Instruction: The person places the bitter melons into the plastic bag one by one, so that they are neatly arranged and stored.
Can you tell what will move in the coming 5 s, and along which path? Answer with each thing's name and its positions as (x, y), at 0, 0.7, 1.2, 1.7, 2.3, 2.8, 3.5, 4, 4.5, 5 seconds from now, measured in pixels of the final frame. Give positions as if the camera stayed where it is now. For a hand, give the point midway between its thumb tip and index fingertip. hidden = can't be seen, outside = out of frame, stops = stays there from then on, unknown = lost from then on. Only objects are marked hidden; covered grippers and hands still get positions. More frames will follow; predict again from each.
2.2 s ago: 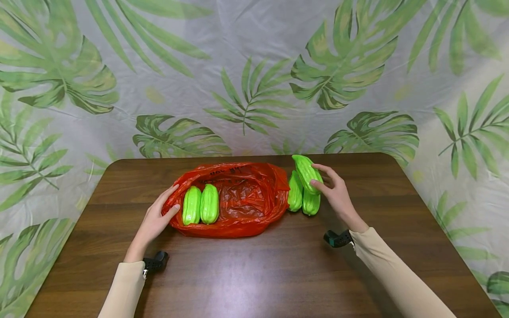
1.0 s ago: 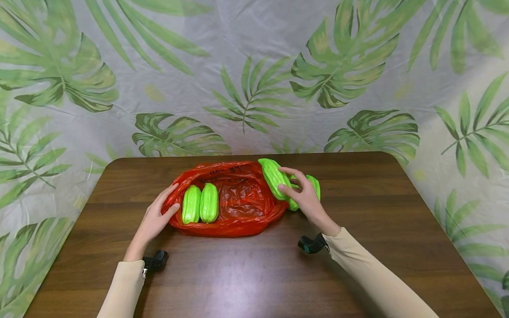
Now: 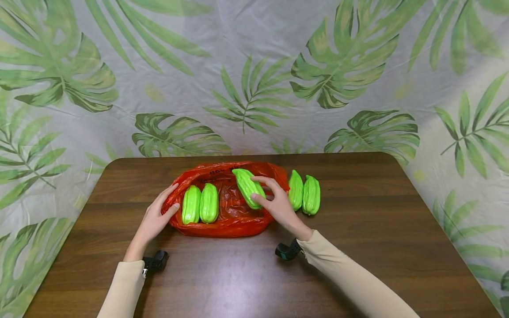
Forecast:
green bitter melon: (250, 188) (236, 196) (230, 198) (227, 201) stops
right hand: (255, 186) (239, 193) (232, 194) (232, 198) (234, 198) (247, 190) (269, 181) (283, 178) (296, 178) (310, 178)

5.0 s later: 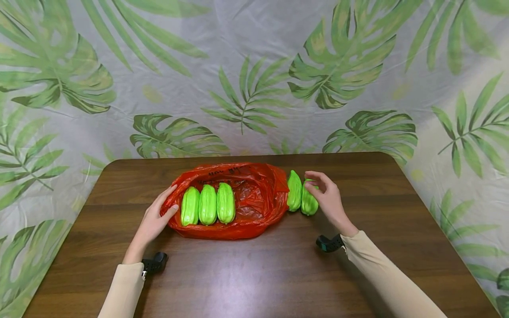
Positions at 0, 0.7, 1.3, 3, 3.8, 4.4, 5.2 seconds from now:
green bitter melon: (309, 197) (309, 197) (310, 195) (311, 186) (296, 183) (285, 180) (264, 186)
right hand: (308, 178) (314, 183) (315, 187) (316, 177) (302, 174) (291, 172) (270, 177)

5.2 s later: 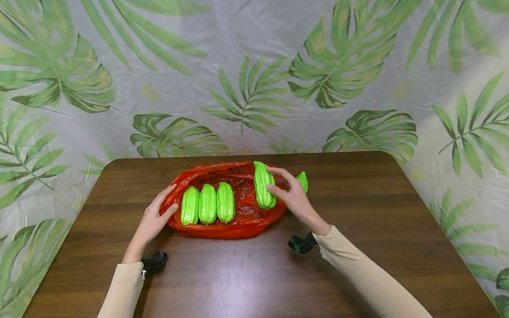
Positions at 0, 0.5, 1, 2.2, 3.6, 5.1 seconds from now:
green bitter melon: (264, 185) (254, 190) (246, 196) (243, 200) stops
right hand: (270, 176) (259, 182) (250, 188) (247, 191) (269, 179) (304, 180)

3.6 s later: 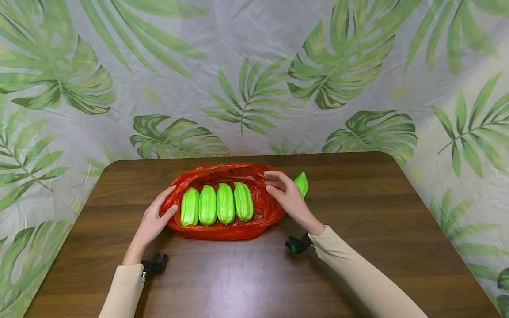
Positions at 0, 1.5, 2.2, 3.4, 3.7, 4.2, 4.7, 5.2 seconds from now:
green bitter melon: (300, 188) (300, 188) (300, 188) (298, 192) (299, 191) (302, 186) (301, 181) (299, 178)
right hand: (268, 180) (303, 181) (306, 185) (304, 188) (305, 187) (308, 182) (307, 177) (305, 174)

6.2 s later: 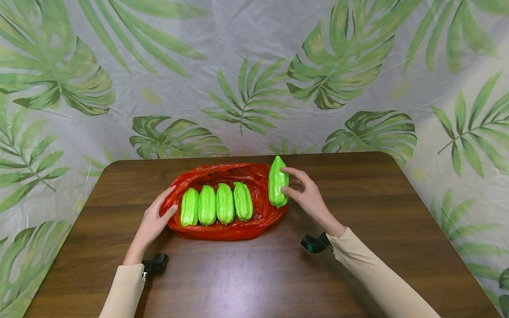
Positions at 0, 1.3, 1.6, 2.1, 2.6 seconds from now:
green bitter melon: (278, 183) (263, 195) (261, 197) stops
right hand: (284, 178) (266, 190) (263, 192) stops

